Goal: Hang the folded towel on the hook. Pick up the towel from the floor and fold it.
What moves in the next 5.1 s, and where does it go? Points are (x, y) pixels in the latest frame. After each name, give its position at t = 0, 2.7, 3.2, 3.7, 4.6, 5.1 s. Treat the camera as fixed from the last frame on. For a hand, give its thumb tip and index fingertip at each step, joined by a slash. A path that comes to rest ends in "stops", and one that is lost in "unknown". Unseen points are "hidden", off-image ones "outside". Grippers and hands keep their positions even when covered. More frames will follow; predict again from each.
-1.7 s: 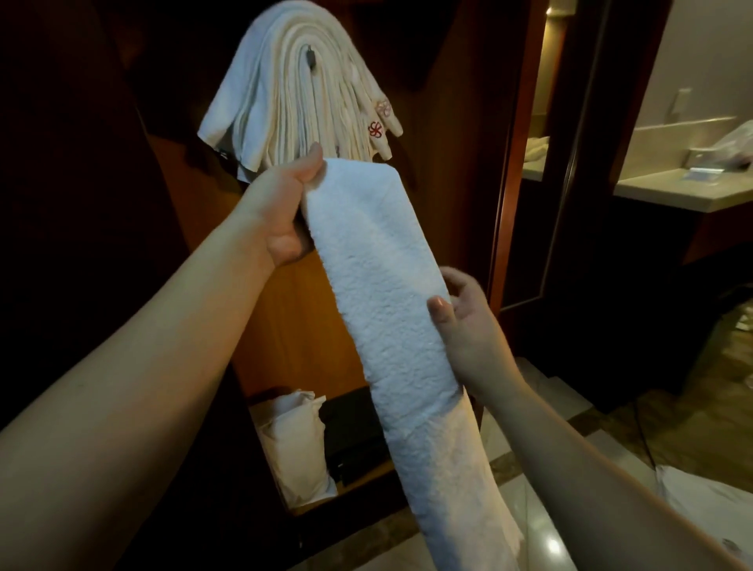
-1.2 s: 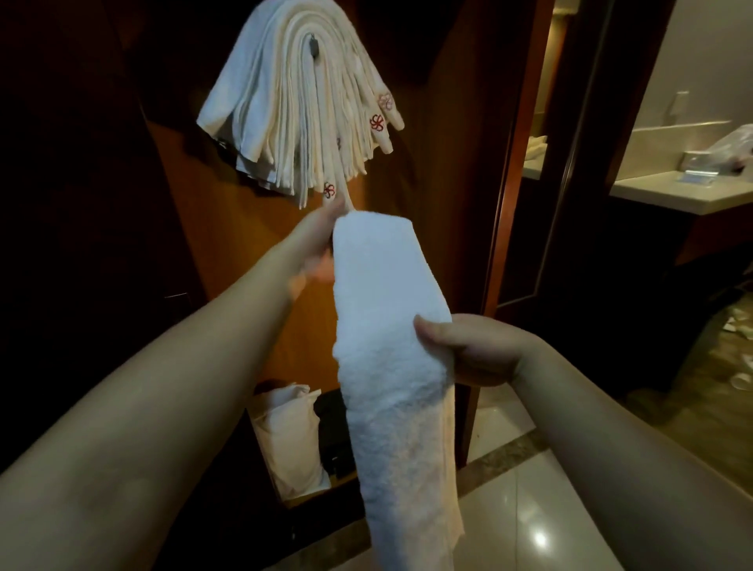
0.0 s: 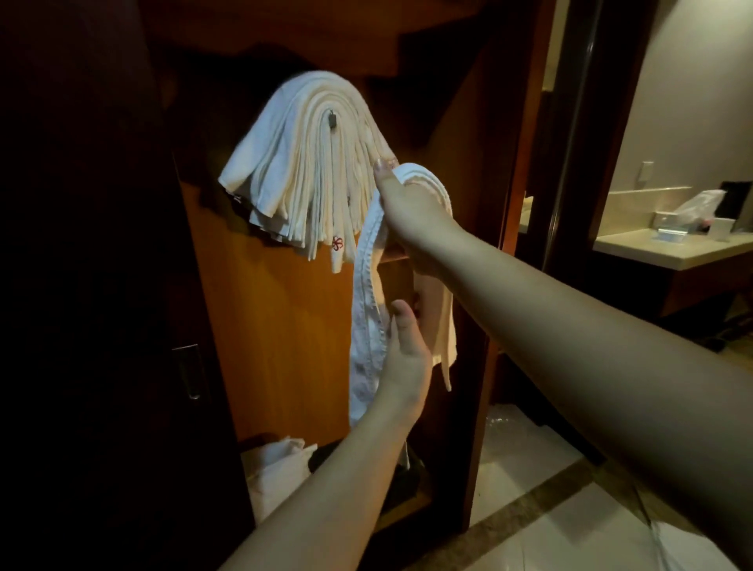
white hand towel with red flower logo: (372, 253) (319, 69) (324, 68) (327, 68) hidden hidden
right hand: (373, 157)/(364, 211) (362, 74)/(351, 92) (376, 102)/(363, 116) (386, 159)/(388, 162) (504, 402)/(510, 388) (661, 492)/(668, 487)

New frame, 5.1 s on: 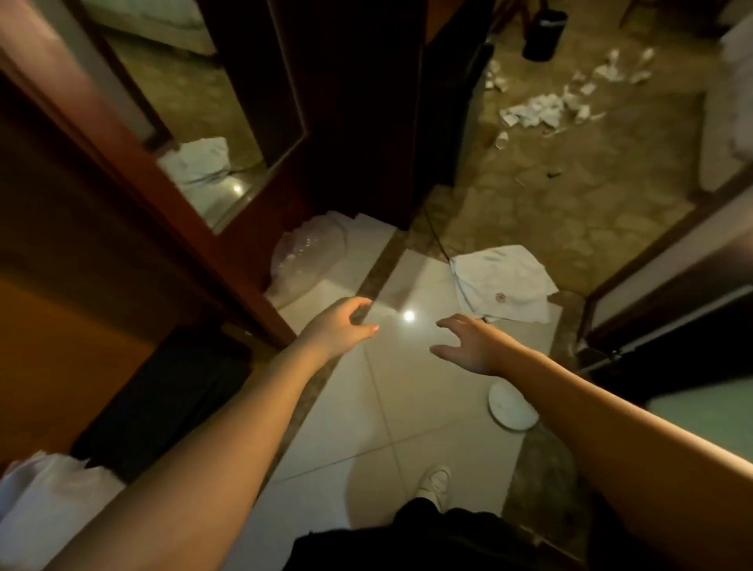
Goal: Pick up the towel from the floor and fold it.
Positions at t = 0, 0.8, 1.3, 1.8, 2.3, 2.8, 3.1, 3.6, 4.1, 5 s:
white hand towel with red flower logo: (504, 283) (504, 283) (504, 283) (503, 274) (504, 256) (507, 204) (512, 167) (493, 128) (418, 168) outside
left hand: (378, 323)/(369, 299) (469, 242)/(466, 238) (468, 265)/(465, 265) (463, 284)/(466, 283) (477, 273)/(476, 275) (512, 187)/(508, 190) (518, 125)/(515, 130) (482, 81)/(474, 76) outside unknown
right hand: (431, 346)/(440, 320) (523, 284)/(531, 291) (499, 291)/(504, 299) (476, 296)/(487, 302) (476, 279)/(478, 284) (504, 194)/(508, 190) (517, 147)/(520, 142) (493, 88)/(495, 79) (382, 19)/(393, 4) (53, 455)/(66, 439)

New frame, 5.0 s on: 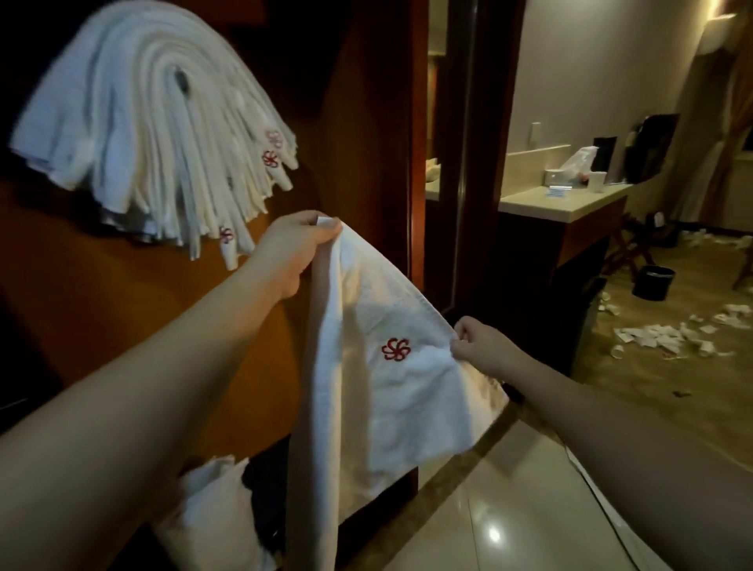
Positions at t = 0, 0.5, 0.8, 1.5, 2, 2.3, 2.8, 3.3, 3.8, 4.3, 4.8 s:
white hand towel with red flower logo: (371, 406) (293, 443) (301, 457) (387, 425) (335, 420) (283, 407) (297, 402) (323, 420) (331, 425) (319, 471) (331, 489)
left hand: (338, 223)/(346, 228) (208, 256)/(213, 260) (233, 288)/(240, 298) (315, 262)/(345, 259) (303, 255)/(323, 251) (246, 258)/(263, 253) (198, 256)/(207, 251) (200, 270)/(219, 267) (193, 266)/(210, 254) (243, 331)/(253, 325) (291, 395)/(298, 383)
right hand: (449, 345)/(454, 342) (420, 372)/(423, 381) (365, 349)/(360, 323) (330, 259)/(335, 262) (317, 254)/(323, 261) (384, 318)/(392, 311) (368, 249)/(367, 235) (396, 225)/(385, 231) (366, 243)/(345, 249) (366, 334)/(358, 335) (333, 381)/(322, 390)

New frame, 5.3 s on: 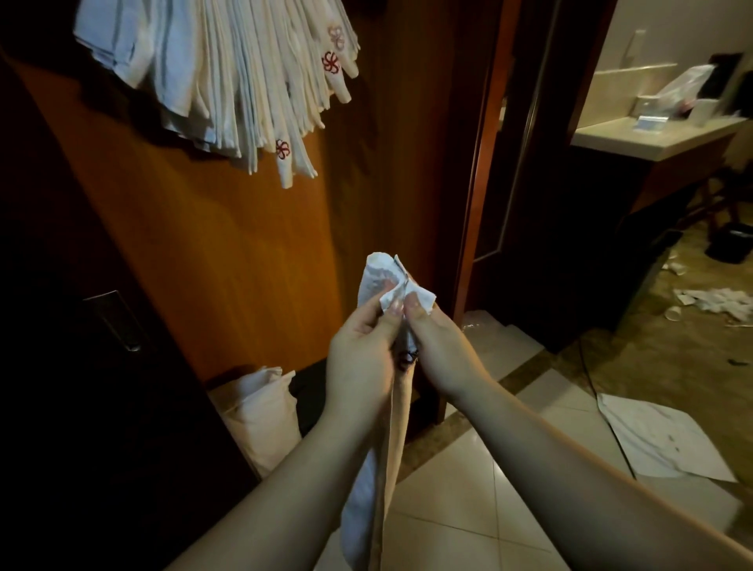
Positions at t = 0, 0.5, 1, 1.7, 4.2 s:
white hand towel with red flower logo: (388, 430) (400, 391) (435, 381) (403, 336) (330, 40)
left hand: (395, 304)/(408, 284) (355, 274)/(424, 293) (407, 254)/(401, 224) (413, 200)/(412, 209) (229, 18)/(268, 46)
right hand: (407, 289)/(376, 293) (431, 262)/(396, 275) (443, 197)/(422, 241) (420, 264)/(398, 305) outside/(383, 12)

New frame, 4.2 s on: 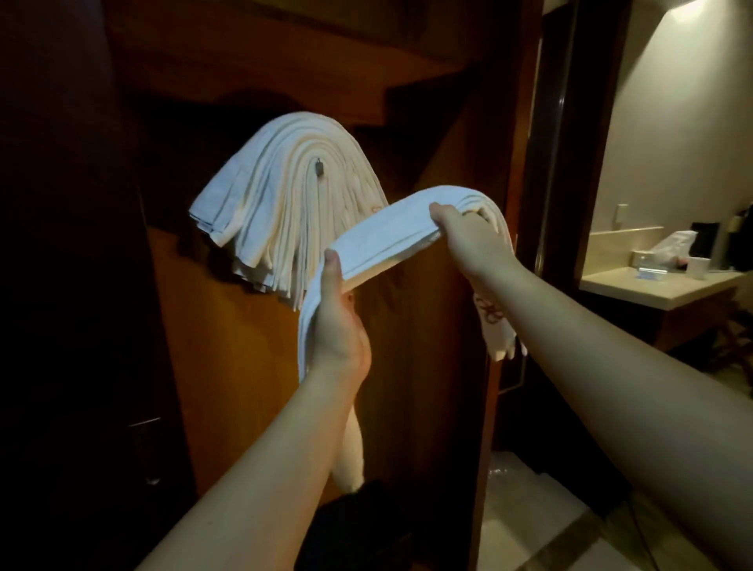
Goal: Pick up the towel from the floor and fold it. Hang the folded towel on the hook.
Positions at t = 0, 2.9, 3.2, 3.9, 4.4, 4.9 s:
white hand towel with red flower logo: (382, 238) (317, 112) (317, 112) hidden hidden hidden

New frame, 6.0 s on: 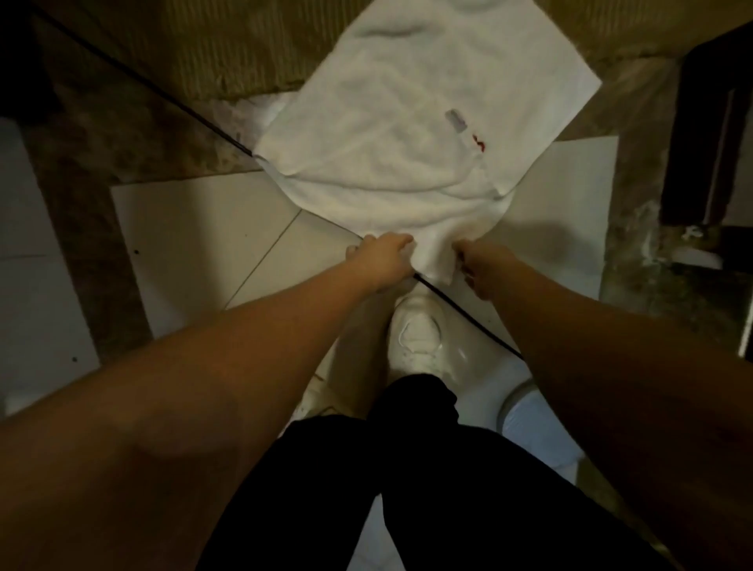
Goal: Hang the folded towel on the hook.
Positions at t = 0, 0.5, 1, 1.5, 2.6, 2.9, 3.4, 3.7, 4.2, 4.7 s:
white hand towel with red flower logo: (426, 130) (452, 37) hidden hidden hidden hidden hidden hidden hidden hidden
left hand: (416, 265)/(411, 238) (410, 255)/(434, 235) unknown
right hand: (451, 245)/(452, 251) (476, 214)/(505, 243) unknown

